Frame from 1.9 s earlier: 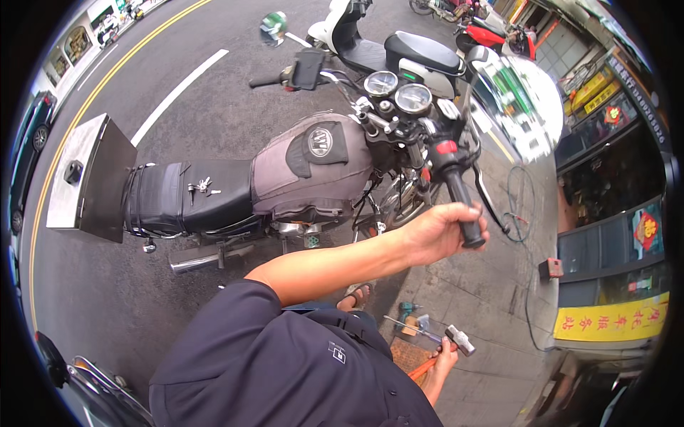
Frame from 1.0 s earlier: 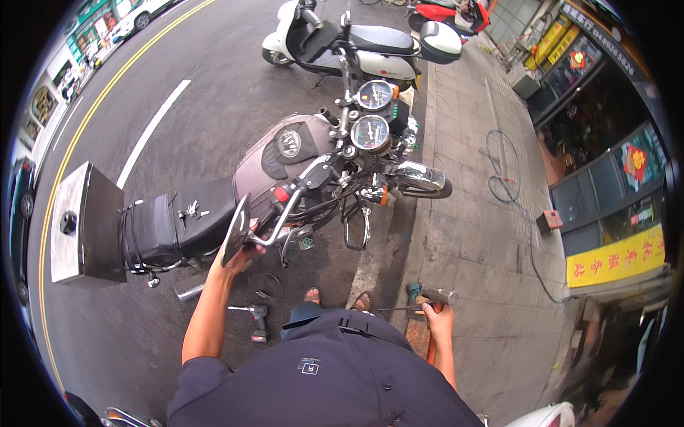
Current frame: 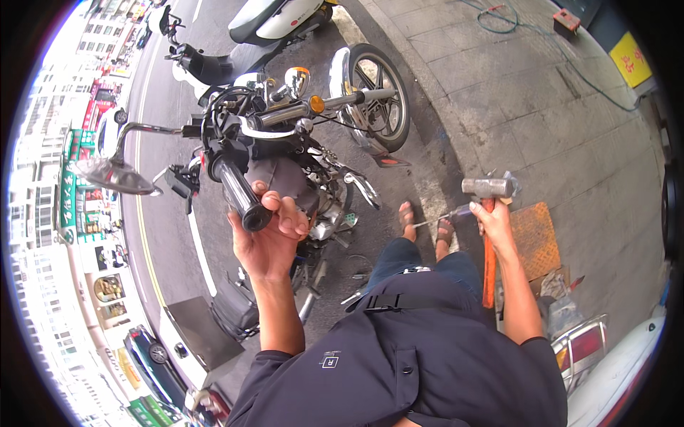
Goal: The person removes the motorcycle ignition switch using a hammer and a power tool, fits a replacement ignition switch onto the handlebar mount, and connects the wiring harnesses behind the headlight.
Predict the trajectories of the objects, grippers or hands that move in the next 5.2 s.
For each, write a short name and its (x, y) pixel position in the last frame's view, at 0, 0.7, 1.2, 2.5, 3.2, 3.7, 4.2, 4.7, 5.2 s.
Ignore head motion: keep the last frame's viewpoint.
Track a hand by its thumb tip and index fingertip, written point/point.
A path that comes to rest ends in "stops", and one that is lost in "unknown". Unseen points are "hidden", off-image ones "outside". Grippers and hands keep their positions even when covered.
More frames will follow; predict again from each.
sledge hammer with orange handle: (489, 211) (397, 162) (399, 170) (393, 168) (388, 175) (391, 183) (368, 141) (339, 106) (396, 142)
long screwdriver: (451, 215) (355, 173) (280, 163) (283, 123) (296, 112) (294, 111) (273, 120) (320, 154) (367, 190)
left hand: (229, 214)/(260, 189) (355, 178)/(363, 163) (317, 190)/(328, 177) (302, 119)/(290, 115) (290, 114)/(286, 103) (290, 109)/(290, 108) (294, 116)/(290, 108) (300, 124)/(304, 111) (367, 182)/(367, 166)
right hand: (472, 204)/(477, 196) (379, 169)/(380, 158) (386, 176)/(386, 169) (382, 175)/(383, 165) (379, 187)/(378, 178) (381, 191)/(382, 182) (355, 171)/(355, 148) (323, 122)/(324, 106) (383, 149)/(387, 146)

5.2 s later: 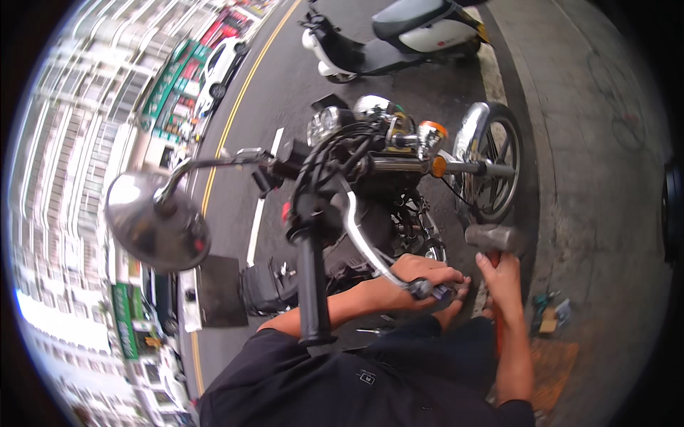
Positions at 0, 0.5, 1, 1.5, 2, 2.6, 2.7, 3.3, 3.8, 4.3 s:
sledge hammer with orange handle: (495, 251) (396, 289) (292, 273) (291, 262) (295, 262) (280, 265) stops
long screwdriver: (440, 291) (364, 305) (285, 304) hidden hidden (276, 274) stops
blue cordless impact wrench: hidden hidden (370, 339) (370, 339) (370, 339) (370, 339) (370, 339) (390, 340) (368, 343) (341, 341)
long silver socket extension: (366, 329) (366, 329) (366, 329) (366, 329) (366, 329) (366, 329) (366, 329) (366, 329) (360, 341) (315, 344)
left hand: (446, 290)/(455, 275) (372, 278)/(383, 266) (272, 278)/(279, 273) (276, 271)/(277, 270) (274, 263)/(264, 260) (350, 379)/(348, 376) (360, 392)/(356, 389) (360, 418)/(349, 414) (365, 413)/(353, 410) (310, 339)/(318, 336)
right hand: (479, 257)/(484, 253) (393, 297)/(400, 283) (318, 280)/(318, 263) (330, 280)/(335, 275) (396, 331)/(402, 324) (406, 331)/(407, 332) (401, 330)/(402, 331) (399, 339)/(410, 335) (380, 343)/(385, 344) (344, 346)/(351, 342)

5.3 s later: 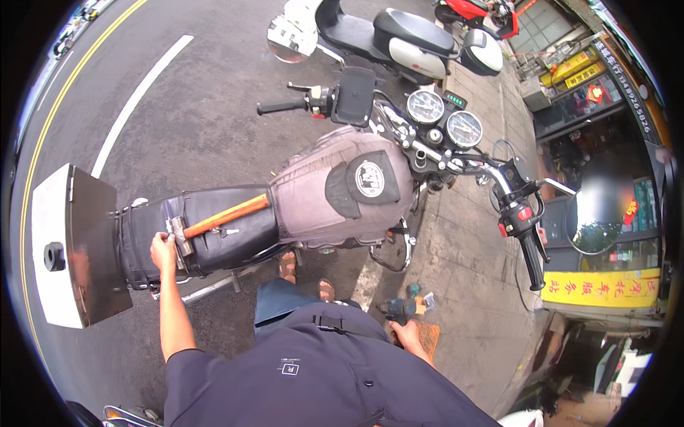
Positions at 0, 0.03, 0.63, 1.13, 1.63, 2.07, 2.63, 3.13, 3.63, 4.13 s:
blue cordless impact wrench: (400, 313) (403, 310) (433, 178) (404, 157) (414, 161) (411, 160) (406, 158) (378, 151) (384, 150) (438, 165)
long silver socket extension: (162, 256) (163, 257) (173, 270) (183, 281) (183, 281) (183, 281) (183, 281) (183, 281) (183, 281) hidden
motorcycle handlebar with gauges and mirrors: (430, 153) (430, 153) (418, 146) (413, 144) (408, 144) (405, 144) (398, 142) (396, 140) (402, 140) (429, 140)
left hand: (171, 236)/(166, 237) (168, 233)/(163, 234) (295, 103)/(291, 86) (304, 104)/(295, 93) (306, 104)/(296, 94) (307, 104)/(297, 94) (298, 104)/(290, 97) (289, 110)/(288, 99) (290, 108)/(288, 94) (433, 173)/(431, 168)
right hand: (390, 323)/(395, 326) (394, 321)/(398, 324) (453, 192)/(461, 175) (451, 182)/(461, 163) (457, 181)/(468, 158) (457, 178)/(465, 161) (454, 183)/(463, 162) (443, 184)/(450, 179) (442, 182)/(451, 176) (434, 180)/(442, 164)

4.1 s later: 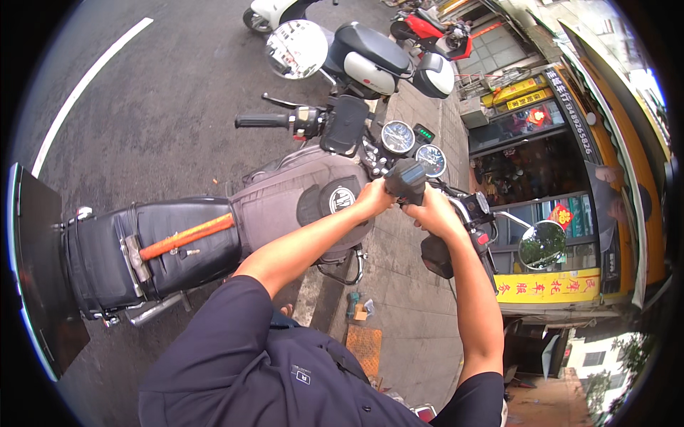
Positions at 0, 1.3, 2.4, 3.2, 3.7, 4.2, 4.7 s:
blue cordless impact wrench: (415, 197) (341, 318) (253, 288) stops
motorcycle handlebar with gauges and mirrors: (393, 165) (393, 165) hidden (393, 163) (395, 179) (387, 183) (388, 180)
left hand: (395, 196)/(391, 191) (164, 261)/(137, 234) (154, 270)/(130, 246) (163, 279)/(143, 243) (154, 279)/(141, 242) stops
right hand: (403, 207)/(409, 192) (337, 319)/(331, 313) (256, 310)/(256, 305) (468, 255)/(483, 257) (392, 311)/(393, 298) (317, 299)/(312, 285) (321, 277)/(307, 278)

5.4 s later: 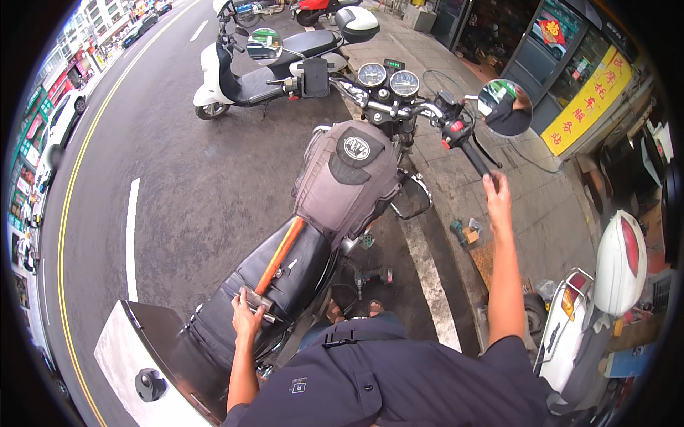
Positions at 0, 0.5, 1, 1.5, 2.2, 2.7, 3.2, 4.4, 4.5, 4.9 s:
blue cordless impact wrench: (371, 276) (371, 276) (371, 276) (371, 276) (371, 276) (370, 277) (385, 294) (427, 133) (423, 127) (385, 116)
left hand: (264, 310)/(242, 291) (260, 310)/(239, 293) (259, 306)/(240, 291) (258, 305)/(248, 293) (368, 381)/(351, 370) (360, 380)/(336, 368) (362, 378)/(339, 365) (405, 130)/(406, 106) (405, 126)/(403, 101) (394, 127)/(371, 108)
right hand: (487, 174)/(486, 175) (482, 165)/(488, 161) (453, 204)/(463, 196) (492, 152)/(496, 147) (415, 240)/(416, 237) (369, 277)/(368, 274) (383, 303)/(383, 298) (424, 140)/(432, 137) (422, 133)/(431, 127) (393, 128)/(390, 99)

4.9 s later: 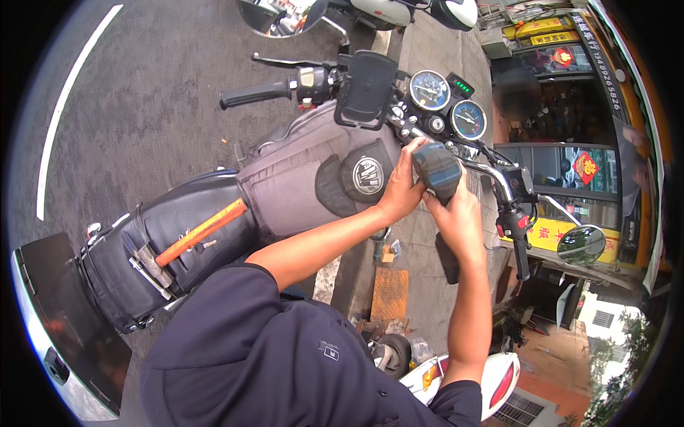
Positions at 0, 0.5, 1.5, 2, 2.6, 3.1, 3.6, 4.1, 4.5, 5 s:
blue cordless impact wrench: (440, 187) (444, 191) (449, 192) (473, 210) (302, 257) (120, 302) (110, 273) (109, 261) (108, 262) (103, 271)
motorcycle handlebar with gauges and mirrors: (425, 139) (425, 139) (425, 139) (425, 139) (425, 139) (425, 139) (421, 137) (423, 152) (427, 149) (423, 129)
left hand: (427, 179)/(426, 140) (423, 180)/(426, 171) (429, 153)/(445, 158) (451, 150)/(469, 165) (295, 239)/(282, 212) (93, 282)/(101, 272) (92, 259)/(86, 260) (124, 232)/(111, 219) (127, 235)/(114, 224) (114, 227)/(105, 215)
right hand: (431, 194)/(457, 159) (438, 179)/(442, 176) (430, 179)/(439, 171) (458, 203)/(461, 198) (302, 246)/(288, 229) (498, 226)/(509, 213) (486, 261)/(494, 260) (375, 293)/(372, 276) (431, 287)/(419, 282) (523, 236)/(517, 238)

